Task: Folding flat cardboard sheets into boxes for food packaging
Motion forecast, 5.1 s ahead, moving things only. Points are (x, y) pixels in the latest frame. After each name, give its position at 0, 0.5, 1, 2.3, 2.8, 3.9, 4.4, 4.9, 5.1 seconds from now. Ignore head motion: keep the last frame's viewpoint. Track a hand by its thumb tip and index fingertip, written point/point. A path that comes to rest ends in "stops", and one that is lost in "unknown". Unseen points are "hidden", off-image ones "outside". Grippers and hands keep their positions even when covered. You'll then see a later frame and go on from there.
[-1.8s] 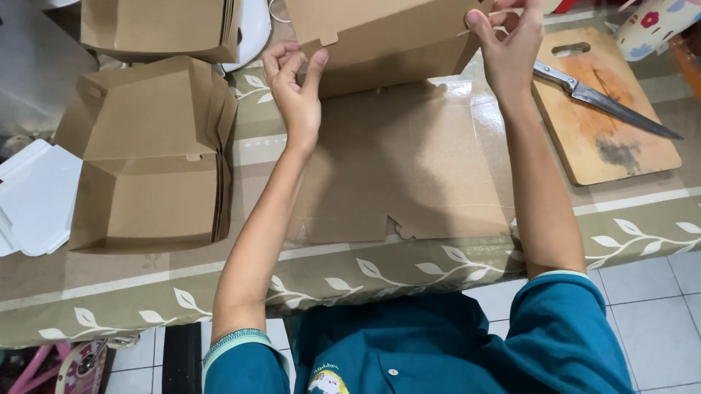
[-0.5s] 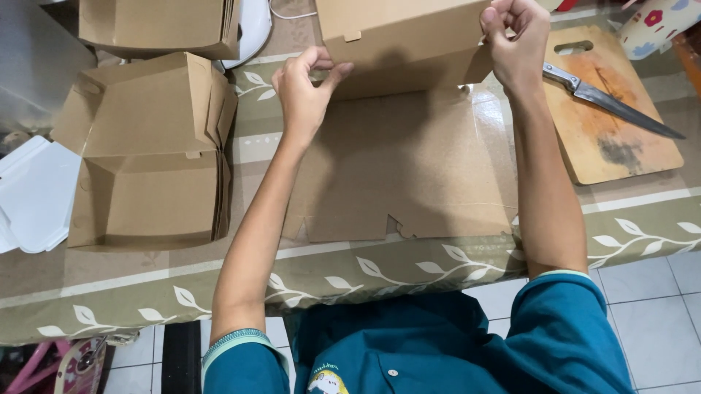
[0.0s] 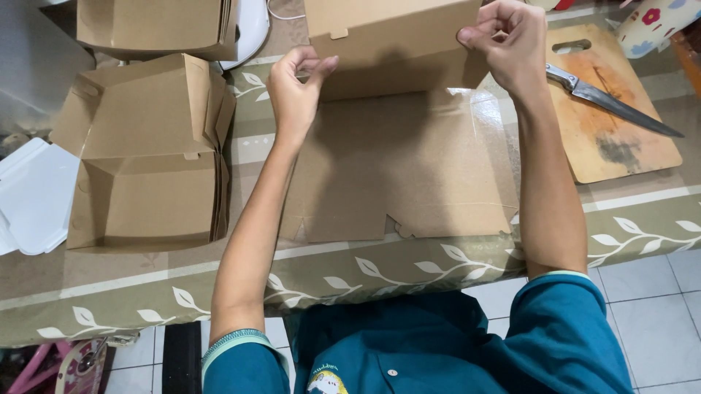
brown cardboard food box blank: (396, 44) (397, 51) (398, 47) (387, 50) (376, 51) (366, 53) (366, 52) (373, 52) (378, 54)
left hand: (338, 56)/(323, 60) (325, 46)/(273, 15) (344, 53)/(279, 11) (321, 50)/(322, 48) (319, 54)/(320, 39) (307, 52)/(308, 42) (314, 55)/(316, 57) (325, 58)/(328, 46) (332, 63)/(334, 51)
right hand: (461, 34)/(475, 35) (482, 8)/(498, 30) (481, 7)/(506, 28) (474, 25)/(468, 8) (458, 25)/(445, 20) (440, 55)/(436, 11) (437, 46)/(425, 18) (436, 40)/(435, 39) (437, 38)/(439, 41)

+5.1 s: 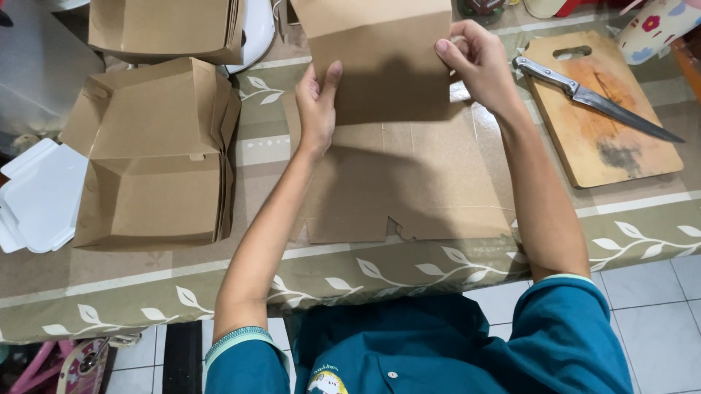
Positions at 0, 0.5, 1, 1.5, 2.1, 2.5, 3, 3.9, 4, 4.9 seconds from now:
brown cardboard food box blank: (381, 57) (393, 62) (397, 66) (395, 57) (392, 48) (398, 37) (405, 33) (391, 31) (390, 31) (399, 43)
left hand: (336, 65)/(337, 54) (352, 65)/(354, 58) (338, 54)/(327, 43) (345, 59)/(342, 65) (349, 61)/(308, 81) (338, 53)/(312, 18) (344, 57)/(327, 39) (333, 59)/(348, 63) (331, 58)/(345, 65) (332, 54)/(320, 38)
right hand: (439, 41)/(441, 44) (459, 20)/(461, 37) (463, 18)/(474, 37) (457, 30)/(468, 35) (452, 40)/(471, 52) (453, 32)/(469, 45) (466, 21)/(480, 35) (440, 49)/(458, 57) (448, 45)/(440, 38) (415, 110)/(394, 101)

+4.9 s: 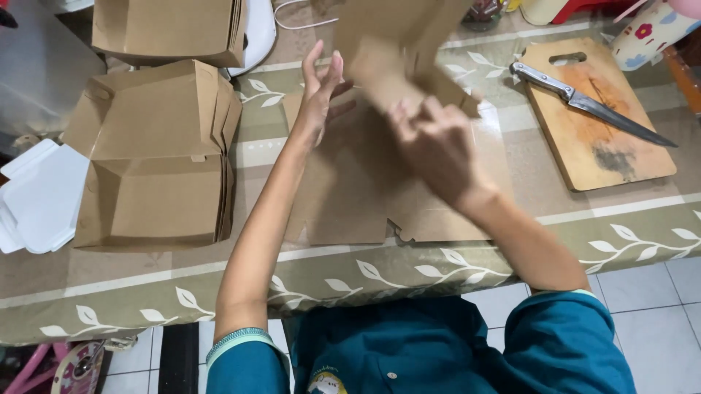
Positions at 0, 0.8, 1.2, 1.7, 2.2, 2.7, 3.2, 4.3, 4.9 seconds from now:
brown cardboard food box blank: (400, 49) (377, 89) (381, 88) (402, 92) (411, 132) (415, 147) (415, 155) (399, 121) (397, 122)
left hand: (334, 59)/(321, 43) (329, 109)/(319, 72) (328, 92)/(321, 74) (337, 69)/(336, 67) (333, 116)/(348, 88) (316, 155)/(351, 132) (347, 153)/(365, 151) (361, 95)/(336, 74) (371, 132)/(377, 116)
right hand: (415, 115)/(394, 106) (427, 79)/(423, 64) (432, 73)/(447, 47) (442, 58)/(444, 60) (457, 100)/(456, 81) (464, 123)/(455, 116) (467, 131)/(445, 123) (441, 105)/(467, 60) (440, 104)/(450, 69)

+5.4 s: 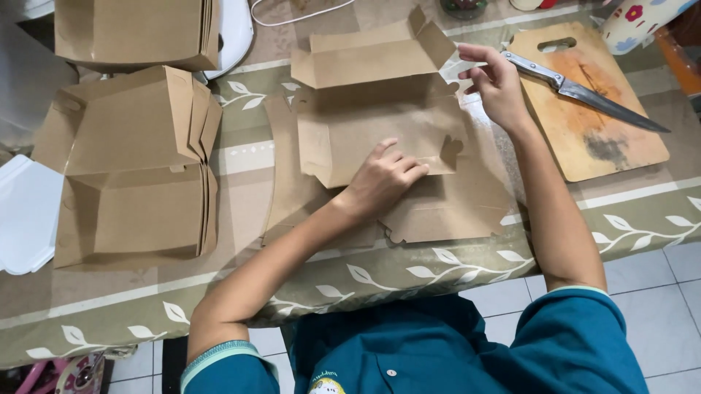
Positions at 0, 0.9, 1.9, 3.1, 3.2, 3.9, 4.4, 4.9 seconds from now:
brown cardboard food box blank: (375, 101) (361, 93) (364, 77) (369, 76) (370, 75) (366, 70) (355, 65) (341, 60)
left hand: (411, 168)/(424, 170) (415, 165)/(412, 147) (379, 114)/(391, 104) (392, 107)/(397, 95) (393, 109)/(398, 95) (394, 115)/(395, 102) (395, 106)/(396, 85) (383, 94)/(381, 77)
right hand: (477, 71)/(461, 49) (426, 113)/(421, 110) (410, 111)/(432, 84) (418, 103)/(408, 99) (417, 103)/(406, 100) (412, 116)/(403, 114) (406, 104)/(399, 97) (388, 154)/(366, 125)

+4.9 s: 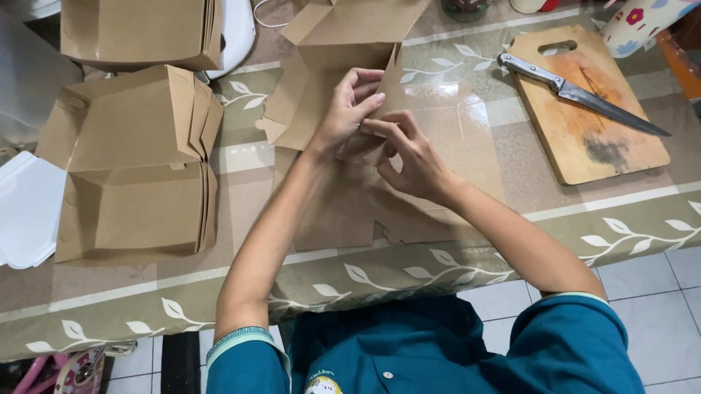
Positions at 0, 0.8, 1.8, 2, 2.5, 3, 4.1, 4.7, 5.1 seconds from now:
left hand: (383, 95)/(382, 78) (382, 106)/(381, 102) (387, 116)/(383, 111) (383, 116)/(379, 112) (382, 116)/(377, 114) (386, 110)/(378, 105) (386, 158)/(400, 118) (383, 138)/(379, 138) (380, 138)/(379, 138)
right hand: (387, 155)/(366, 125) (387, 124)/(390, 128) (384, 130)/(392, 133) (383, 132)/(392, 136) (382, 131)/(390, 135) (389, 127)/(389, 127) (398, 127)/(402, 103) (395, 114)/(395, 118) (397, 113)/(399, 122)

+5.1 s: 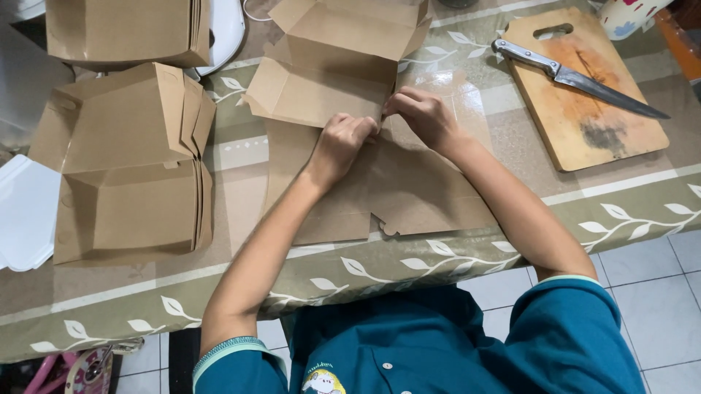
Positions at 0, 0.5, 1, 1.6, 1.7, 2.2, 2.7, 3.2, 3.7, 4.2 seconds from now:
brown cardboard food box blank: (337, 57) (361, 48) (370, 50) (362, 45) (363, 49) (352, 68) (349, 67) stops
left hand: (373, 131)/(371, 132) (368, 130)/(366, 126) (367, 124)/(362, 120) (381, 133)/(382, 133) (395, 143)/(395, 143) (366, 174)/(365, 143) (401, 145)/(403, 132) (393, 104)/(402, 102) (398, 91)/(401, 87) (403, 88)/(406, 91)
right hand: (389, 105)/(391, 114) (376, 114)/(379, 114) (372, 117)/(374, 113) (346, 107)/(350, 106) (328, 120)/(331, 107) (408, 122)/(400, 130) (437, 124)/(432, 118) (437, 93)/(435, 94) (419, 99)/(424, 87) (421, 98)/(415, 94)

